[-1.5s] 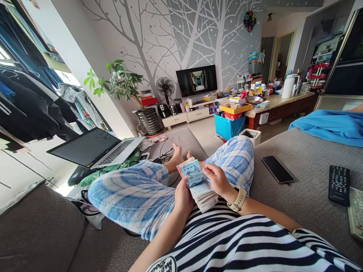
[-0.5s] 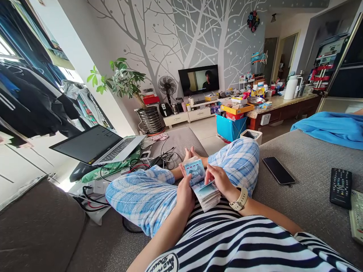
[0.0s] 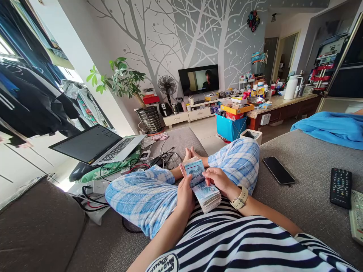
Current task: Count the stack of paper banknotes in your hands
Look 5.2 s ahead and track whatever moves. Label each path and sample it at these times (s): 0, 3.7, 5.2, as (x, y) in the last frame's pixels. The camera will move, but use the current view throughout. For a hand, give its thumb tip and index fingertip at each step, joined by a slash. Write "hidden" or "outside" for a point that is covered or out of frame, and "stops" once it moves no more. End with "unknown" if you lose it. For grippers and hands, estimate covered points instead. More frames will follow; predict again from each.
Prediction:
right hand: (202, 173)/(208, 181) (203, 170)/(209, 172) (206, 167)/(208, 173)

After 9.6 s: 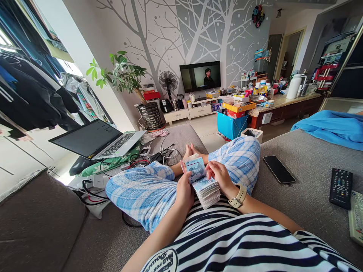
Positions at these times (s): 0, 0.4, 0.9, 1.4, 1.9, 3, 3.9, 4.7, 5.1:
right hand: (209, 162)/(207, 171) (204, 167)/(209, 168) stops

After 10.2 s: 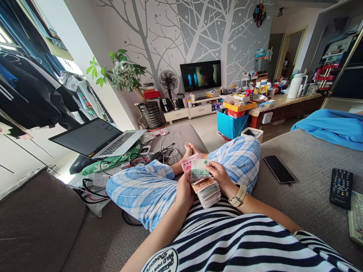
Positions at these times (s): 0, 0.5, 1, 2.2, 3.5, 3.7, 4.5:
left hand: (192, 170)/(195, 168) (192, 170)/(195, 168) (192, 170)/(195, 167) (195, 171)/(196, 171) (192, 171)/(195, 170) (192, 171)/(194, 171) (192, 172)/(191, 175)

